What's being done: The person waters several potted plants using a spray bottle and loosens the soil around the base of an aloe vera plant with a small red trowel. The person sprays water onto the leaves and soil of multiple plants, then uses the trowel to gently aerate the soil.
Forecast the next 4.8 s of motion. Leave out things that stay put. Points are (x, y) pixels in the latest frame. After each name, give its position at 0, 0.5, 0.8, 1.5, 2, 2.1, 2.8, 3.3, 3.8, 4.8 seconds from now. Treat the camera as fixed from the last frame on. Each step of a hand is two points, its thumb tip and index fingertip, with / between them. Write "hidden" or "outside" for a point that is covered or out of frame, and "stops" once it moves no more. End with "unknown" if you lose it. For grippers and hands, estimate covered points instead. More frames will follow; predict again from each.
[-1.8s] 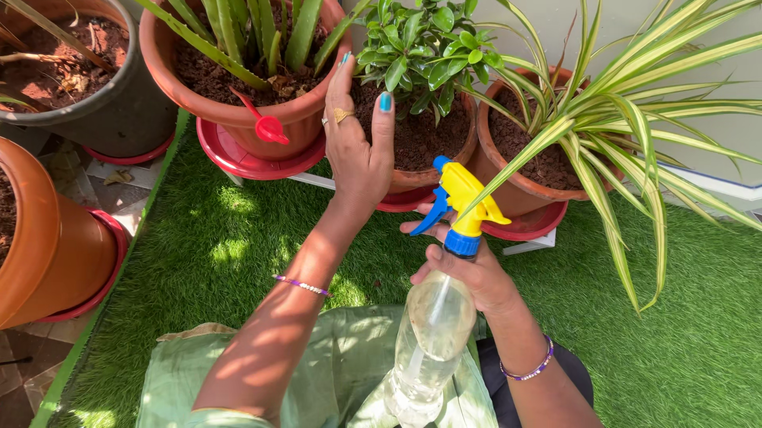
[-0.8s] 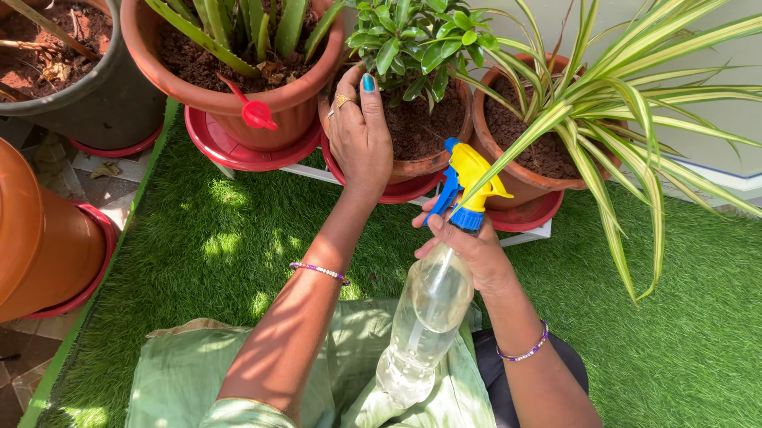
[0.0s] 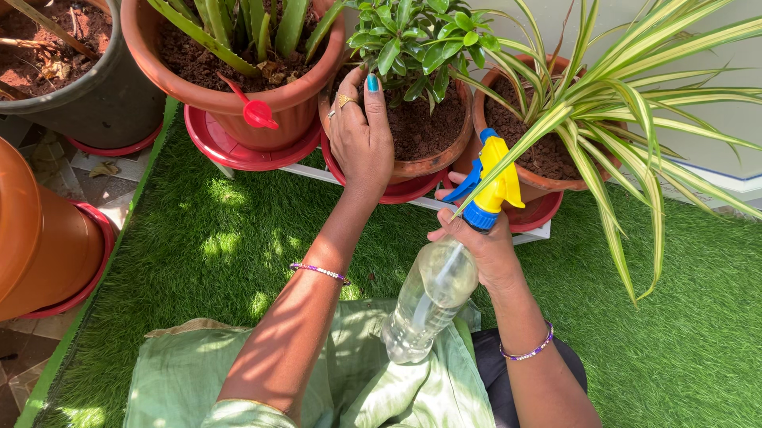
clear spray bottle with yellow and blue trigger head: (452, 259) (448, 254) (446, 258) (438, 269) (431, 276) (431, 277) (436, 267) (437, 259) stops
left hand: (372, 86)/(359, 68) (373, 88)/(362, 70) (373, 88)/(362, 71) (337, 91)/(353, 66) (331, 89)/(355, 66) (332, 90)/(354, 65) (338, 89)/(356, 67) (341, 88)/(357, 67) (341, 86)/(357, 67) (359, 121)/(350, 83)
right hand: (442, 215)/(453, 179) (437, 212)/(452, 180) (437, 210)/(448, 185) (415, 238)/(426, 198) (400, 252)/(409, 204) (401, 255)/(408, 203) (405, 246)/(426, 187) (410, 234)/(434, 186) (411, 232)/(430, 191) (403, 240)/(435, 185)

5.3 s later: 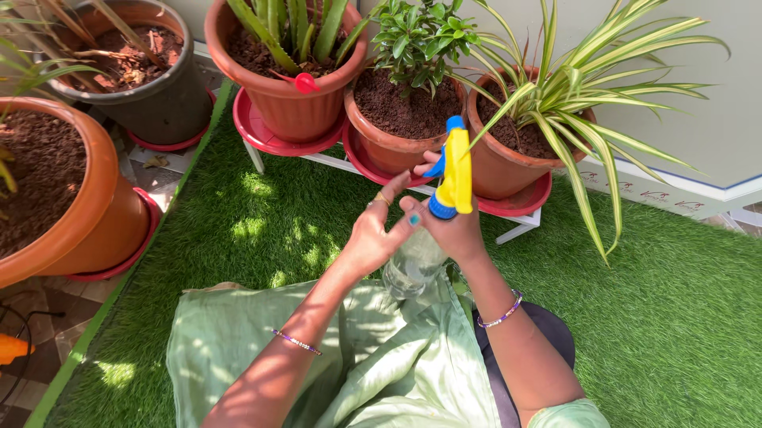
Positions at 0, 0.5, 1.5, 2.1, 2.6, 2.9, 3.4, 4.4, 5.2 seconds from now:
clear spray bottle with yellow and blue trigger head: (429, 232) (416, 235) (215, 277) (166, 244) (236, 213) (258, 206) (264, 204) (323, 208) (360, 242)
left hand: (419, 222)/(407, 172) (430, 279)/(402, 196) (247, 283)/(204, 228) (182, 262)/(146, 218) (240, 226)/(223, 192) (261, 220)/(250, 186) (257, 220)/(229, 175) (347, 204)/(313, 165) (405, 234)/(403, 226)
right hand: (406, 206)/(429, 161) (380, 221)/(407, 171) (99, 280)/(142, 238) (84, 261)/(99, 183) (177, 222)/(199, 190) (218, 217)/(230, 165) (251, 206)/(252, 148) (308, 82)/(330, 62) (316, 100)/(338, 106)

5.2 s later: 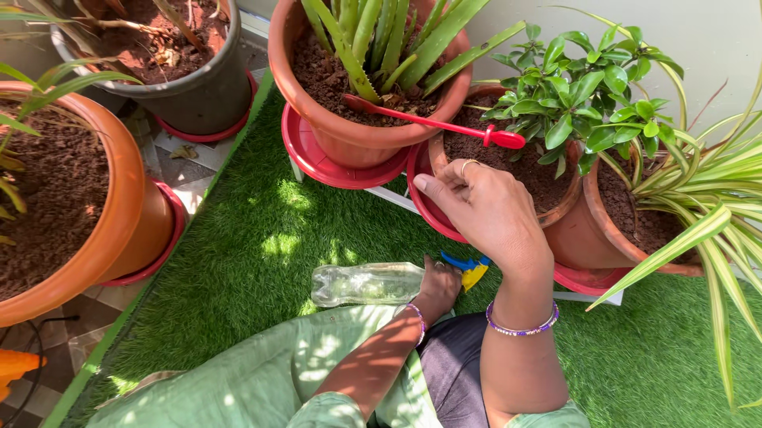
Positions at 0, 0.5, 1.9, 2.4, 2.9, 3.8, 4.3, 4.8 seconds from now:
clear spray bottle with yellow and blue trigger head: (399, 283) (352, 283) (308, 223) stops
small red plastic trowel: (435, 124) (435, 124) (435, 124) (405, 118) (395, 108) (367, 129) (368, 75) (356, 73)
left hand: (454, 287)/(451, 273) (397, 285)/(402, 262) (316, 222)/(292, 209) (292, 154)/(268, 127) (320, 103)/(282, 54) stops
right hand: (418, 185)/(440, 187) (421, 177)/(444, 167) (416, 163)/(426, 130) (442, 159)/(449, 118) (446, 144)/(446, 110) (380, 155)/(393, 124) (371, 87)/(378, 79) (352, 81)/(364, 75)

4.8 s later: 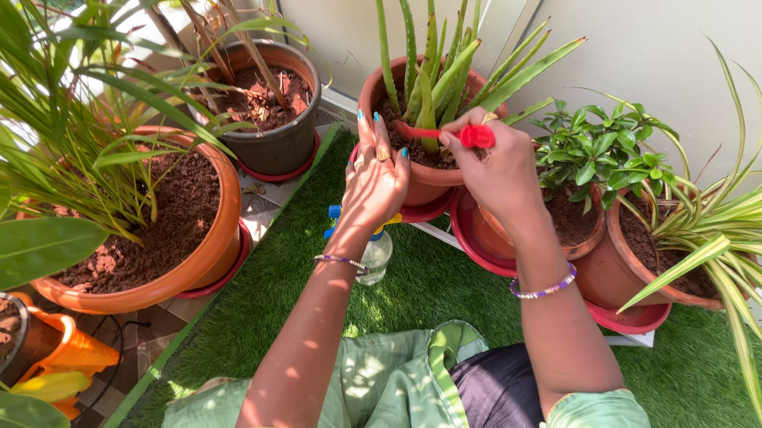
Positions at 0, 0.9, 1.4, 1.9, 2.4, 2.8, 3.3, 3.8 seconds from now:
small red plastic trowel: (443, 134) (501, 154) (516, 148) (466, 159) (429, 139) (421, 126) (426, 146) (477, 166)
right hand: (439, 140)/(448, 136) (499, 157)/(503, 156) (521, 146)/(526, 145) (468, 161)/(478, 156) (431, 147)/(437, 141) (421, 138)/(428, 132) (424, 148)/(432, 145) (484, 166)/(485, 166)

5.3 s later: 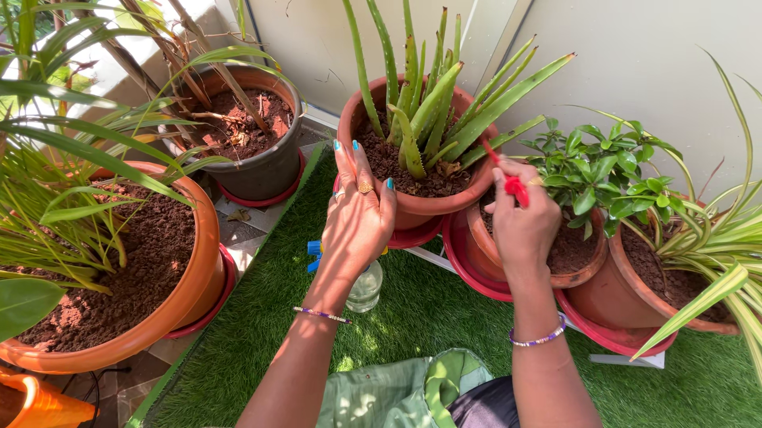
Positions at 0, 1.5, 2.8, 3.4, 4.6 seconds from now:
small red plastic trowel: (500, 166) (484, 206) (453, 196) (503, 198) (480, 179)
left hand: (386, 184)/(352, 148) (386, 183)/(352, 149) (385, 184)/(352, 150) (384, 186)/(351, 148) (373, 135)/(371, 104)
right hand: (495, 175)/(500, 169) (486, 210)/(484, 206) (461, 198)/(458, 193) (511, 199)/(511, 195) (485, 183)/(489, 182)

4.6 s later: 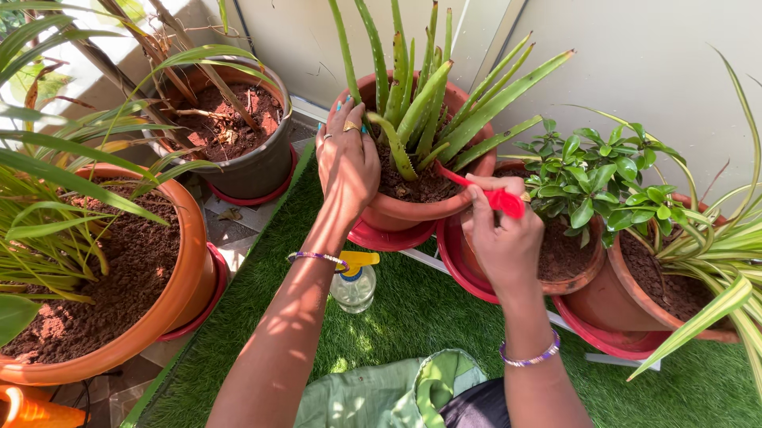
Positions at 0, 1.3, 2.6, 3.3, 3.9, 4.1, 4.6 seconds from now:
small red plastic trowel: (474, 187) (429, 198) (384, 148) (435, 190) (497, 208) (483, 198) (487, 194)
left hand: (362, 137)/(359, 104) (368, 128)/(354, 99) (343, 103)/(354, 93) (343, 105)/(361, 86) (346, 109)/(354, 97) (351, 119)/(356, 94) (349, 115)/(359, 96)
right hand: (480, 191)/(484, 190) (431, 211)/(435, 202) (378, 144)/(381, 141) (440, 196)/(437, 193) (500, 210)/(499, 204) (483, 197)/(485, 195) (486, 195)/(489, 191)

